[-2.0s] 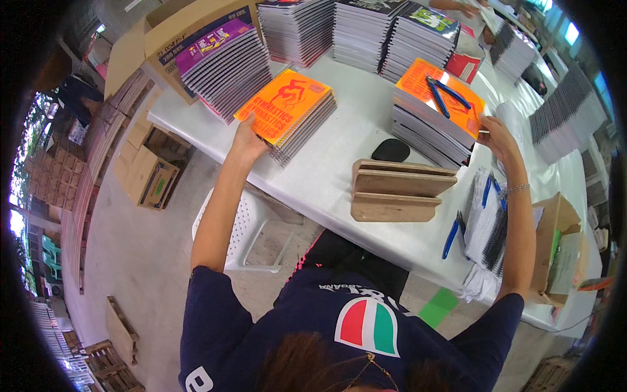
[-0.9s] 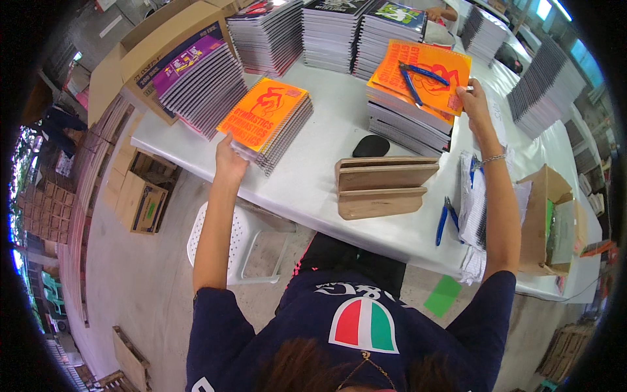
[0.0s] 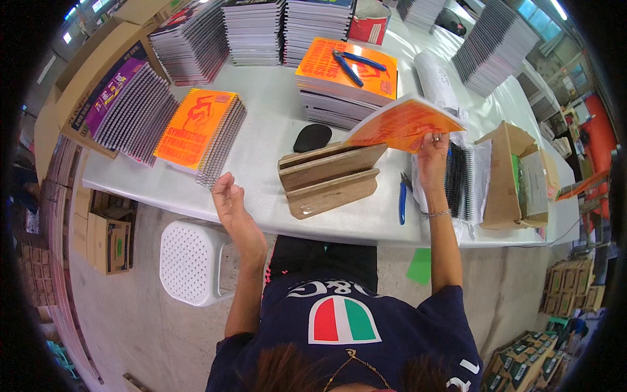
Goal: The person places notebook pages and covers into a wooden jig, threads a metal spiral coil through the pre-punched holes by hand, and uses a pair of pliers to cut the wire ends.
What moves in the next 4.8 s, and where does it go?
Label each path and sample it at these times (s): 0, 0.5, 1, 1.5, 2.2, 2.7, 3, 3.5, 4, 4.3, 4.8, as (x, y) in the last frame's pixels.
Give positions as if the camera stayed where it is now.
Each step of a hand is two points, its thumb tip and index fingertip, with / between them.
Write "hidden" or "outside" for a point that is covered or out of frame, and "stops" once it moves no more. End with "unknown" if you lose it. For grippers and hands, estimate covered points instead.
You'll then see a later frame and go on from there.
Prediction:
orange notebook: (404, 125) (310, 163) (301, 157) (303, 157) (303, 157) (303, 157) (300, 156) (300, 158) (300, 168) (302, 157) (298, 153)
metal spiral coil: hidden hidden hidden hidden (481, 188) (496, 183) (403, 165) (379, 167) (375, 182) (376, 176) (396, 185)
wooden slotted jig: (330, 179) (317, 189) (296, 184) stops
left hand: (234, 187)/(226, 173) (273, 176)/(258, 149) (240, 142)/(231, 122) (226, 158)/(212, 142) (287, 175)/(282, 164) (355, 179)/(341, 146) (365, 171)/(346, 156) (360, 174)/(348, 165) (351, 182)/(348, 171) (354, 179)/(358, 164) (364, 179)/(363, 163)
right hand: (428, 131)/(434, 119) (453, 172)/(455, 153) (471, 206)/(473, 208) (465, 208)/(473, 205) (484, 204)/(484, 205) (509, 199)/(510, 189) (402, 174)/(401, 159) (379, 174)/(376, 162) (376, 190)/(369, 177) (376, 184)/(371, 175) (329, 158)/(316, 135)

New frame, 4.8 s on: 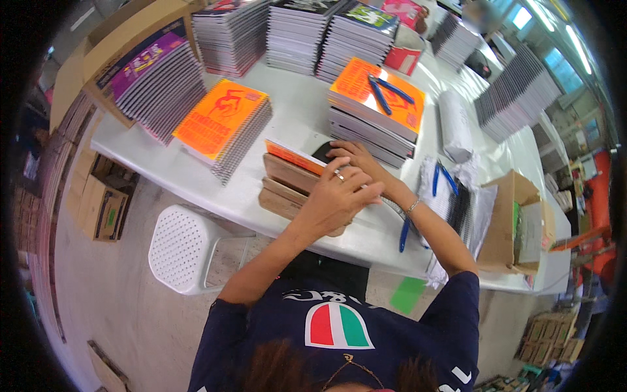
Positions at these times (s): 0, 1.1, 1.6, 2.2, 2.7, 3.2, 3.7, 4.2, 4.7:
metal spiral coil: (402, 214) (398, 212) (388, 216) (383, 196) (386, 205) (380, 196) (376, 190) (370, 195) (365, 201)
black rubber pad: (327, 152) (398, 175) (374, 178) (375, 172) (388, 162) (374, 166) (367, 173) (381, 168) (364, 163)
left hand: (373, 202)/(375, 188) (354, 193)/(342, 174) (346, 192)/(337, 170) (351, 188)/(340, 166) (339, 176)/(327, 154) (338, 179)/(327, 158) (328, 173)/(316, 152) (321, 166)/(300, 142) (314, 167)/(296, 146)
right hand: (341, 176)/(332, 152) (407, 183)/(402, 171) (377, 194)/(379, 182) (368, 178)/(375, 169) (412, 132)/(391, 151) (371, 157)/(378, 156) (362, 157)/(367, 163) (393, 176)/(379, 161) (367, 178)/(353, 166)

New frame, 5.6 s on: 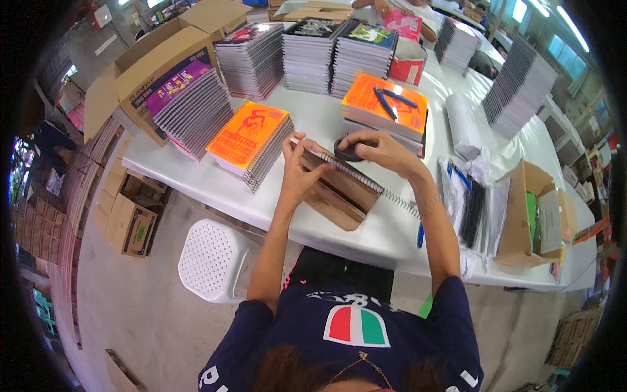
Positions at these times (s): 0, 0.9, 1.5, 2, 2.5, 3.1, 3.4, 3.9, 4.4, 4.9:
orange notebook: (336, 171) (335, 166) (338, 166) (336, 168) (335, 166) (360, 168) (365, 168) stops
metal spiral coil: (370, 182) (360, 168) (355, 168) (346, 164) (341, 160) (363, 162) (369, 162) (370, 164) stops
black rubber pad: (351, 149) (348, 136) (340, 135) (323, 137) (318, 136) (348, 149) stops
blue-handled pliers: (421, 229) (421, 229) (421, 229) (421, 229) (421, 229) (421, 229) (428, 219) (362, 199) (325, 196) (335, 213)
left hand: (329, 168)/(315, 152) (316, 150)/(298, 123) (309, 147)/(301, 126) (309, 141)/(301, 119) (305, 143)/(298, 121) (325, 175)/(315, 161) (333, 173)/(327, 165) (336, 173)/(335, 162) (330, 180)/(335, 165) (328, 181)/(335, 169)
right hand: (345, 159)/(343, 153) (338, 143)/(355, 141) (333, 136)/(327, 139) (320, 133)/(325, 137) (314, 135)/(321, 140) (429, 203)/(431, 198) (421, 230)/(432, 226) (350, 220)/(365, 203) (322, 212)/(336, 183) (339, 205)/(328, 198)

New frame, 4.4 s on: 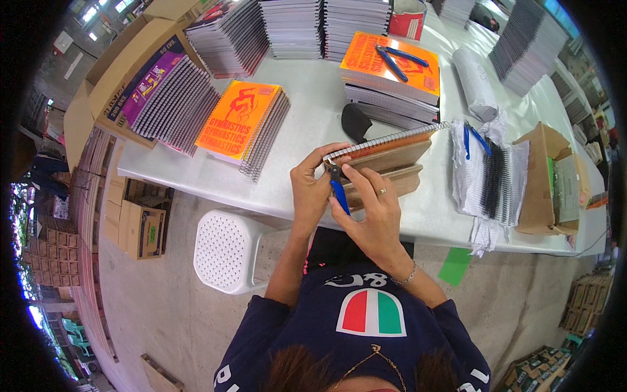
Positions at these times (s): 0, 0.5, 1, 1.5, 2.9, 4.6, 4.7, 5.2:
orange notebook: (380, 145) (383, 147) (306, 118) (234, 121) (244, 114) (237, 119) stops
orange notebook: (391, 62) (391, 62) (391, 62) (391, 62) (402, 58) (339, 155) (339, 155) (356, 158)
metal spiral coil: (386, 138) (388, 139) (312, 84) (251, 123) (259, 122) stops
blue-handled pliers: (339, 186) (352, 202) (441, 193) (440, 188) (441, 199) stops
left hand: (342, 162)/(345, 145) (339, 163)/(345, 148) (240, 84)/(249, 77) (259, 76)/(270, 61) (238, 109)/(226, 97) (316, 163)/(292, 123) (317, 162)/(290, 120) (338, 160)/(300, 124)
right hand: (337, 201)/(349, 168) (356, 193)/(341, 183) (435, 196)/(444, 181) (439, 193)/(444, 180) (444, 60)/(449, 59) (507, 211)/(514, 208) (507, 210)/(513, 208) (520, 195)/(524, 188)

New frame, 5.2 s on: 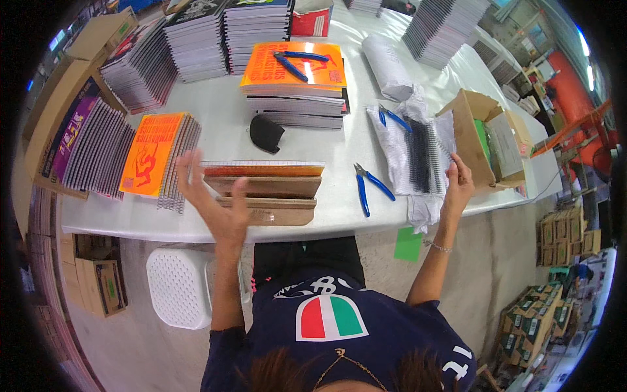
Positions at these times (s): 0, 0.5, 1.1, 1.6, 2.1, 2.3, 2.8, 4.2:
metal spiral coil: (443, 146) (344, 156) (336, 170) (347, 176) (349, 182) (346, 178) (354, 180) (319, 189)
black rubber pad: (266, 133) (266, 133) (266, 133) (266, 133) (295, 143) (288, 142) (334, 147) (299, 167)
left hand: (246, 176)/(201, 150) (326, 171)/(307, 161) (323, 174)/(315, 164) (324, 183)/(322, 168) (332, 184)/(326, 166) (334, 181)/(324, 165) (313, 176)/(287, 164) (291, 181)/(254, 141)
right hand: (451, 163)/(454, 155) (348, 169)/(345, 150) (342, 176)/(333, 165) (291, 147)/(279, 120) (313, 157)/(303, 136) (313, 167)/(297, 141) (365, 142)/(321, 133) (319, 184)/(286, 153)

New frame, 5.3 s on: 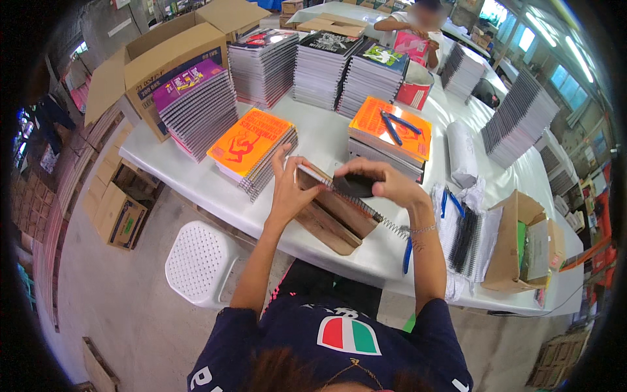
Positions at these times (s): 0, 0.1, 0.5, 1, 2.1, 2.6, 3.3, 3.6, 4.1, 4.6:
orange notebook: (335, 194) (333, 194) (337, 200) (341, 202) (342, 206) (340, 203) (361, 197) (359, 196) (361, 198) (348, 182)
metal spiral coil: (372, 214) (369, 214) (376, 219) (356, 202) (358, 207) (347, 199) (367, 191) (365, 192) (369, 191) (356, 167)
black rubber pad: (356, 185) (346, 182) (351, 194) (354, 178) (336, 174) (325, 166) (346, 174) (346, 174) (346, 174) hidden
blue-handled pliers: (409, 251) (409, 251) (409, 251) (409, 251) hidden hidden (415, 249) (347, 220) (320, 225) (412, 233)
left hand: (320, 184)/(304, 159) (319, 187)/(303, 162) (327, 192)/(312, 170) (327, 187)/(311, 163) (324, 189)/(310, 168) (320, 185)/(306, 162) (328, 190)/(321, 182) (319, 189)/(320, 181) (315, 191)/(320, 180) (296, 164)/(302, 156)
right hand: (360, 193)/(338, 173) (349, 191)/(333, 173) (362, 215)/(334, 183) (351, 187)/(345, 172) (343, 181)/(330, 168) (325, 179)/(321, 163) (409, 258)/(425, 244) (340, 242)/(357, 215) (317, 220)/(313, 209) (412, 242)/(422, 230)

